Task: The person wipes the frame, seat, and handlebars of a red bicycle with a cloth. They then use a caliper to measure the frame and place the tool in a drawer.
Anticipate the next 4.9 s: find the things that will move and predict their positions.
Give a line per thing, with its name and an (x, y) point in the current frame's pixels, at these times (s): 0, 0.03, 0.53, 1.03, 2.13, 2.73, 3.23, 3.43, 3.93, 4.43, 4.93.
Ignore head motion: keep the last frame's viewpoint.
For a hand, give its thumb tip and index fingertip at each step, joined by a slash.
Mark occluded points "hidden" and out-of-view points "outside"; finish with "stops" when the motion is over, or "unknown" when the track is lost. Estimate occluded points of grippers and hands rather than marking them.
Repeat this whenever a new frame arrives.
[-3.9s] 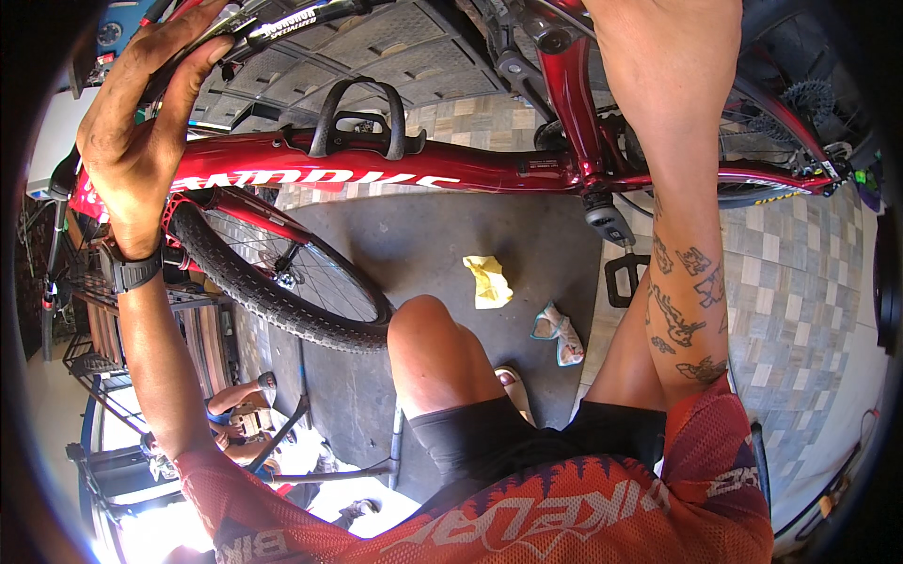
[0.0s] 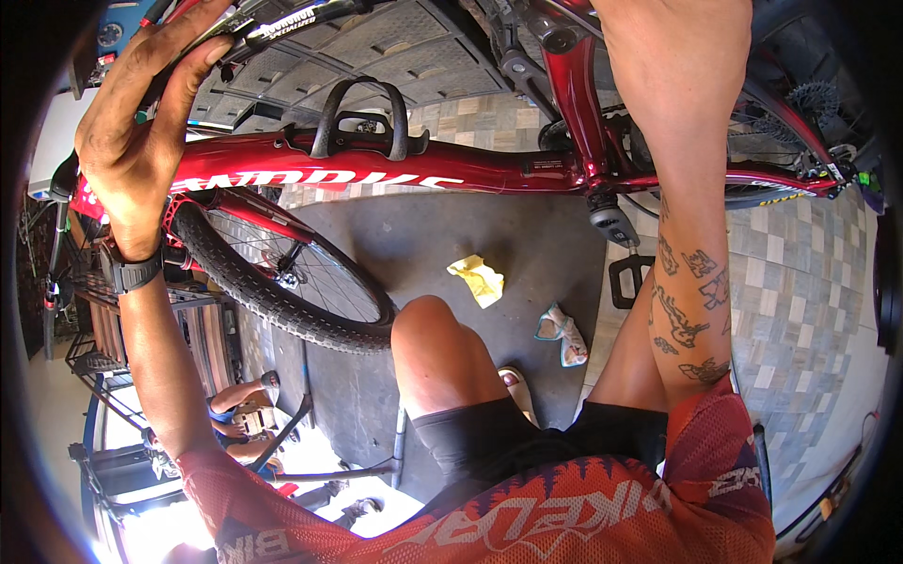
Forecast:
digital caliper: (230, 20) (230, 20) (231, 15) (230, 14) (469, 296) (504, 359) (502, 362) (523, 361) (504, 355) (525, 274) (517, 244)
left hand: (195, 63)/(211, 24) (195, 63)/(212, 22) (194, 61)/(214, 21) (193, 62)/(213, 25) (531, 347)/(529, 339) (582, 406)/(589, 384) (579, 404)/(585, 381) (580, 401)/(583, 379) (576, 394)/(581, 371) (553, 282)/(552, 282) (544, 252)/(544, 252)

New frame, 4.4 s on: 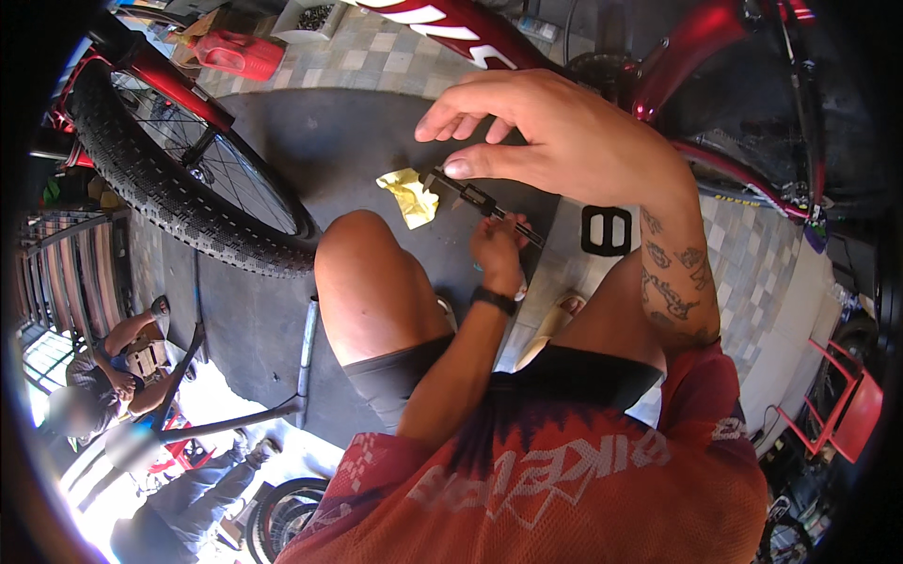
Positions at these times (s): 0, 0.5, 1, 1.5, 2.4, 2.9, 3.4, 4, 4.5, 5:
digital caliper: (480, 202) (481, 167) (490, 161) (483, 172) (489, 176) (491, 178) (495, 186) hidden hidden (459, 176)
left hand: (511, 216)/(508, 216) (508, 183)/(507, 183) (525, 198)/(525, 196) (515, 200)/(515, 200) (512, 200)/(511, 202) (512, 200)/(514, 201) (513, 202)/(513, 203) (495, 228)/(496, 228) (382, 475)/(396, 450) unknown
right hand: (452, 168)/(442, 140) (504, 158)/(507, 154) (507, 154)/(511, 155) (493, 162)/(497, 168) (487, 167)/(495, 178) (490, 168)/(497, 180) (494, 169)/(499, 174) (446, 165)/(442, 188) outside (619, 355)/(618, 331)

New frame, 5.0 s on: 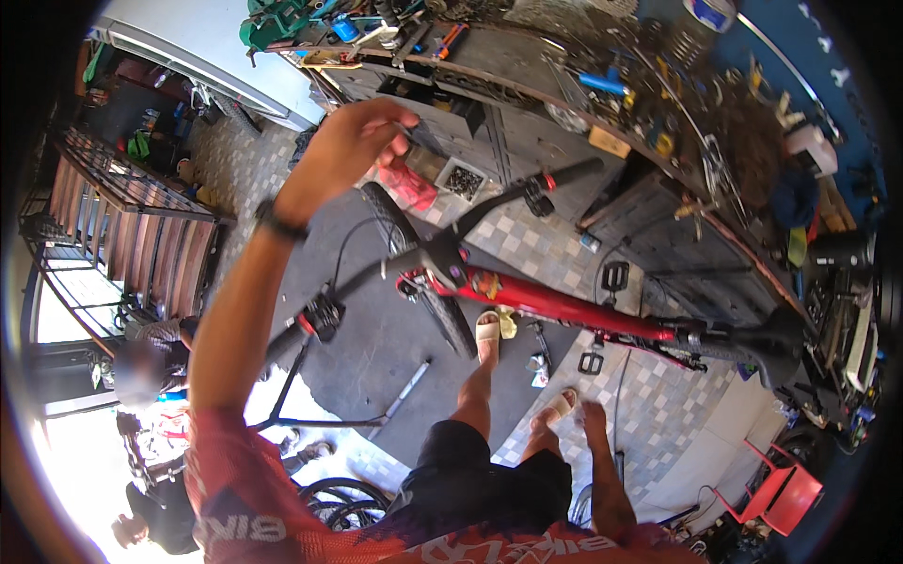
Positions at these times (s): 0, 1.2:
left hand: (394, 145)/(410, 141) (379, 132)/(377, 125)
right hand: (579, 407)/(580, 401) (551, 514)/(542, 517)

